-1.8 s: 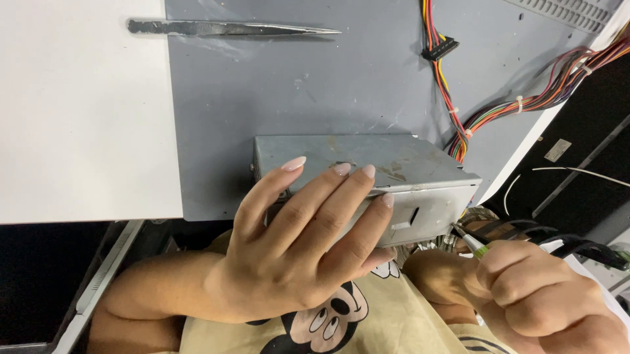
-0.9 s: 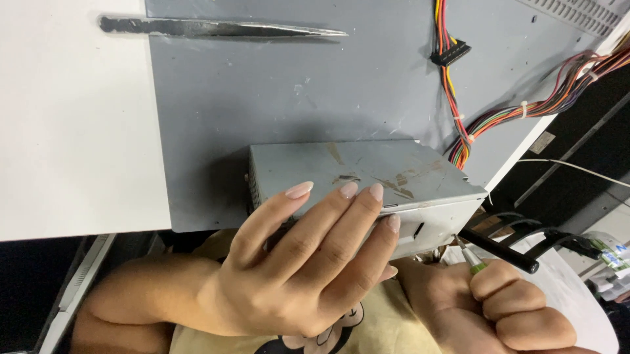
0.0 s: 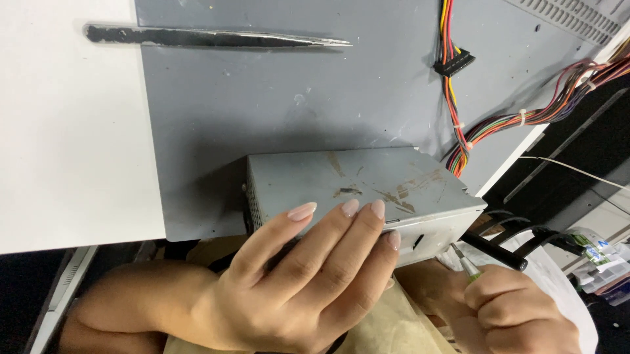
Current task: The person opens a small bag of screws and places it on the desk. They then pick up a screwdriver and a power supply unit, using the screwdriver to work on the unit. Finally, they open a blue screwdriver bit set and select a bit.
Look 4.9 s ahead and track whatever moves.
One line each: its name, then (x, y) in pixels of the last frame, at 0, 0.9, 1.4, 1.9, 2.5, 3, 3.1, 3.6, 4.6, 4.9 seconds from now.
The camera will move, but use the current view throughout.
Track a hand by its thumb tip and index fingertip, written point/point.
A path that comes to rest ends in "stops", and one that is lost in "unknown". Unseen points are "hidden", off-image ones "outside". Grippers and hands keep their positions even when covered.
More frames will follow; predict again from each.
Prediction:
gray metal power supply unit: (364, 202) outside outside stops
green precision screwdriver: (474, 274) (472, 242) (472, 227) (459, 207) (522, 63) (474, 88) stops
small metal screwdriver bit: (456, 250) (447, 227) (443, 215) hidden hidden hidden hidden (551, 93) stops
left hand: (396, 259)/(392, 238) outside unknown

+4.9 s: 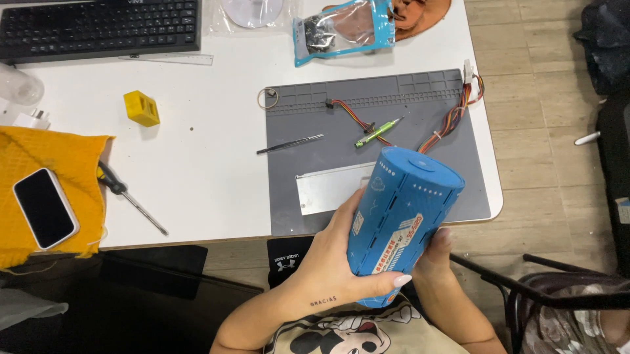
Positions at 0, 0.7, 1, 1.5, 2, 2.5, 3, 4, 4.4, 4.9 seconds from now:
blue roll-up screwdriver bit case: (402, 224) (376, 265) (383, 268) (409, 267) (397, 256) (384, 263) (376, 269) (337, 276) (228, 257) (219, 222)
left hand: (399, 278)/(370, 185) (367, 310)/(348, 223) (369, 316)/(350, 232) (390, 308)/(378, 235) (398, 305)/(367, 230) (384, 288)/(358, 232) (346, 286)/(354, 247) (254, 290)/(273, 250) (157, 282)/(176, 241) (161, 229)/(179, 209)
right hand: (424, 234)/(381, 192) (426, 254)/(400, 220) (429, 263)/(404, 229) (421, 279)/(402, 227) (406, 289)/(407, 239) (394, 290)/(396, 253) (412, 278)/(377, 251) (414, 275)/(383, 249) (279, 252)/(261, 242) (275, 228)/(264, 223)

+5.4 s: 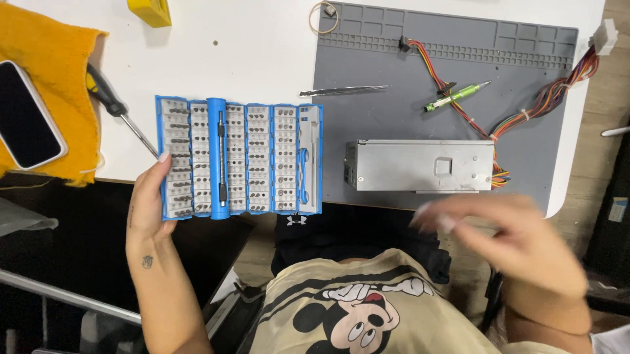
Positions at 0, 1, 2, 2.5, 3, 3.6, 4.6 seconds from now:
green precision screwdriver: (453, 97) (531, 171) (470, 229) (463, 230) (492, 222) (484, 222) (475, 224)
small metal screwdriver bit: (486, 83) (503, 170) (371, 246) (361, 237) (322, 185) (350, 123) (347, 125)
left hand: (168, 155)/(188, 145) (177, 166)/(163, 150) (372, 249)/(362, 241) (371, 249)/(356, 236) (324, 188)/(324, 186) (345, 119)/(355, 117) (282, 116)/(281, 109)
right hand: (441, 217)/(422, 213) (539, 181)/(517, 180) (467, 227)/(464, 228) (458, 229)/(454, 231) (480, 218)/(480, 223) (466, 218)/(469, 218) (462, 222)/(461, 219)

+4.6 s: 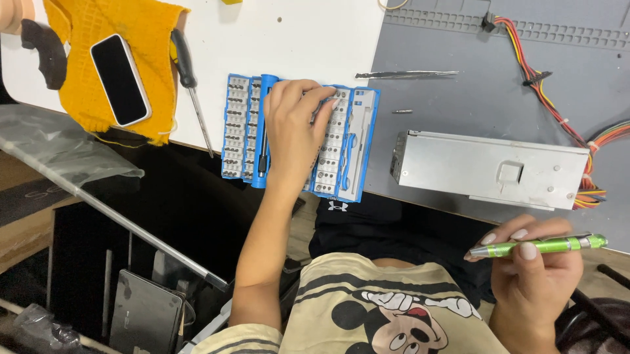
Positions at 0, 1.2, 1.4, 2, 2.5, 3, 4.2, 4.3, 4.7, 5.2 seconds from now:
green precision screwdriver: (537, 247) (537, 251) (540, 252) (515, 248) (476, 242) (483, 240) (475, 240) (470, 238) (450, 231) (430, 226)
left hand: (334, 99)/(334, 92) (313, 138)/(315, 131) (312, 160)/(318, 150) (315, 218)/(311, 202) (289, 213)/(285, 203) (285, 203)/(280, 190) (264, 197)/(264, 191) (254, 194)/(254, 188) (259, 193)/(242, 180) (256, 180)/(244, 183)
right hand: (521, 242)/(521, 239) (524, 247)/(519, 243) (525, 248)/(522, 245) (507, 243)/(508, 237) (469, 241)/(471, 235) (473, 239)/(474, 236) (481, 235)/(472, 231) (477, 233)/(468, 230) (450, 224)/(446, 220) (421, 223)/(427, 220)

